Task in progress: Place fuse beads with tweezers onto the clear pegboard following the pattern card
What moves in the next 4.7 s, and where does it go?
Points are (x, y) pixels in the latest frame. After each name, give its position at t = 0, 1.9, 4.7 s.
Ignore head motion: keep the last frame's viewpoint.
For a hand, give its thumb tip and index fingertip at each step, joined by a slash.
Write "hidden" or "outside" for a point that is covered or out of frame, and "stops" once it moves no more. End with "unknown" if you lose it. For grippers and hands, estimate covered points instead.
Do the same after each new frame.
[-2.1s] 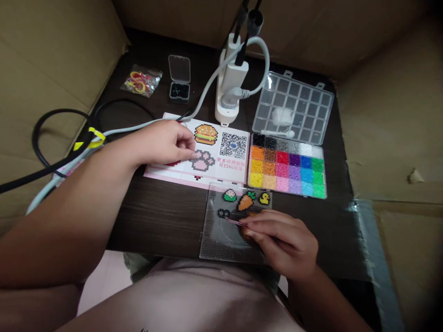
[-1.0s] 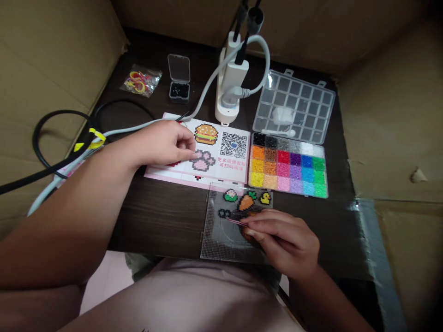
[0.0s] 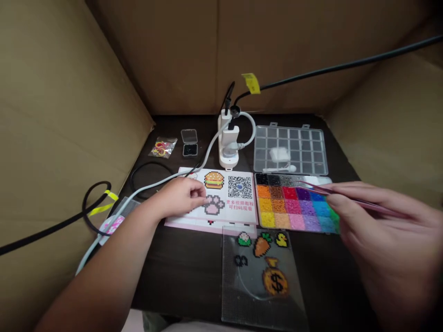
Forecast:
pink tweezers: (350, 200) (367, 186) (346, 185)
right hand: (319, 192)/(324, 186) (369, 187)/(372, 184) (345, 190)/(356, 182)

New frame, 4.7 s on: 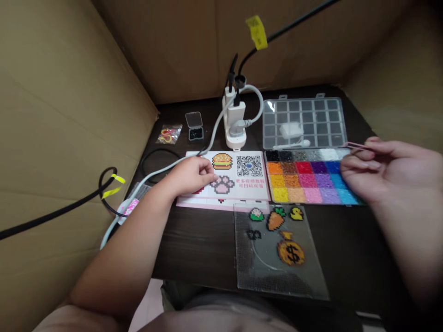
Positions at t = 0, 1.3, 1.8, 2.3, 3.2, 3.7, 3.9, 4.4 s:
pink tweezers: (367, 148) (377, 131) (364, 133) (361, 133) (321, 145) (304, 152) (301, 152) (306, 153)
right hand: (366, 153)/(380, 143) (382, 124)/(381, 131) (362, 137)/(365, 131) (356, 140)/(365, 133) (308, 143)/(307, 142) (291, 151)/(287, 151) (287, 150)/(283, 150) (291, 149)/(287, 149)

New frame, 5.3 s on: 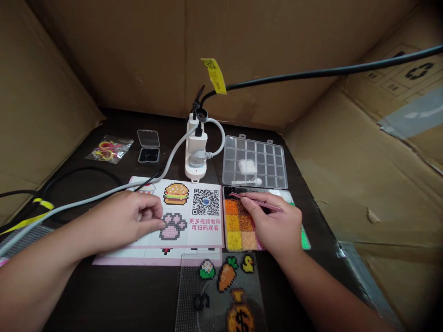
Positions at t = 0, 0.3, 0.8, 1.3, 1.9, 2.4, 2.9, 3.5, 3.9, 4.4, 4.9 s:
pink tweezers: (256, 202) (255, 202) (259, 202) (260, 202) (262, 201) (300, 240) outside outside outside outside outside
right hand: (244, 196)/(241, 195) (243, 197)/(241, 197) (247, 196)/(246, 195) (249, 196)/(248, 197) (248, 195)/(251, 197) (275, 230)/(279, 229) outside outside outside outside outside

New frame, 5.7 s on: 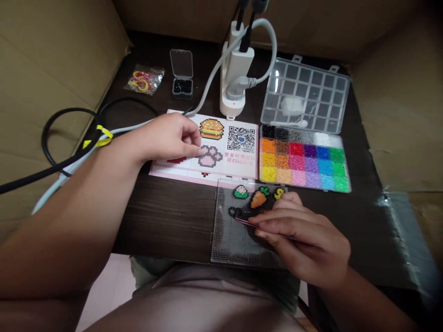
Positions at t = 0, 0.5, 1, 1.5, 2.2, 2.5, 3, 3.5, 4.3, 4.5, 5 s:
pink tweezers: (269, 231) (275, 225) (380, 127) (315, 130) (307, 131) (306, 131) (306, 131) (307, 130) (306, 129) (306, 130) (338, 127)
right hand: (261, 227)/(254, 233) (267, 227)/(262, 231) (353, 127)/(355, 119) (302, 124)/(300, 128) (295, 127)/(294, 130) (295, 126)/(293, 129) (295, 126)/(294, 128) (296, 125)/(295, 127) (294, 124)/(293, 126) (293, 124)/(291, 126) (315, 122)/(314, 125)

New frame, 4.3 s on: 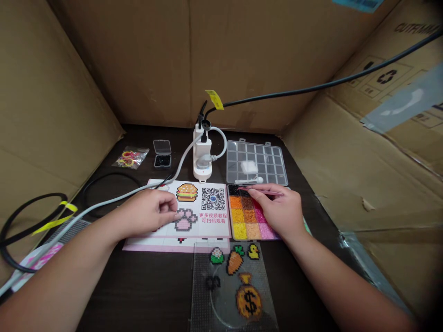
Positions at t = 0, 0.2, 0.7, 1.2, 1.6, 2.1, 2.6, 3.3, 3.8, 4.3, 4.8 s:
pink tweezers: (258, 192) (258, 192) (274, 194) (266, 298) (243, 315) (244, 312) (244, 312) (273, 288) (280, 203) (269, 193) (260, 193)
right hand: (249, 188)/(249, 189) (248, 189)/(248, 189) (258, 190)/(260, 190) (252, 289)/(251, 299) (236, 312)/(228, 323) (235, 308)/(228, 317) (235, 308)/(231, 321) (258, 281)/(258, 287) (262, 196)/(263, 193) (259, 190)/(260, 191) (250, 190)/(250, 191)

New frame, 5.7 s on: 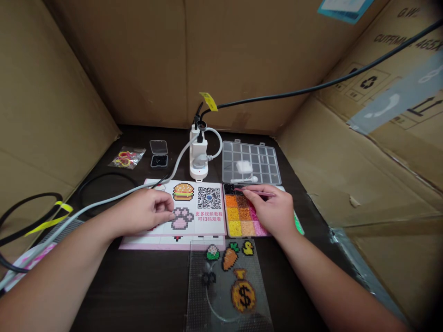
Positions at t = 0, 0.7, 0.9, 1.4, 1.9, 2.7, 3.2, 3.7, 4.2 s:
pink tweezers: (255, 192) (255, 191) (263, 191) (252, 296) (239, 306) (239, 303) (238, 303) (237, 304) (239, 306)
right hand: (244, 190)/(243, 189) (244, 189)/(243, 189) (250, 188)/(251, 188) (239, 296)/(236, 306) (230, 304)/(225, 317) (229, 303)/(224, 314) (228, 301)/(221, 315) (227, 303)/(222, 312) (229, 309)/(227, 317)

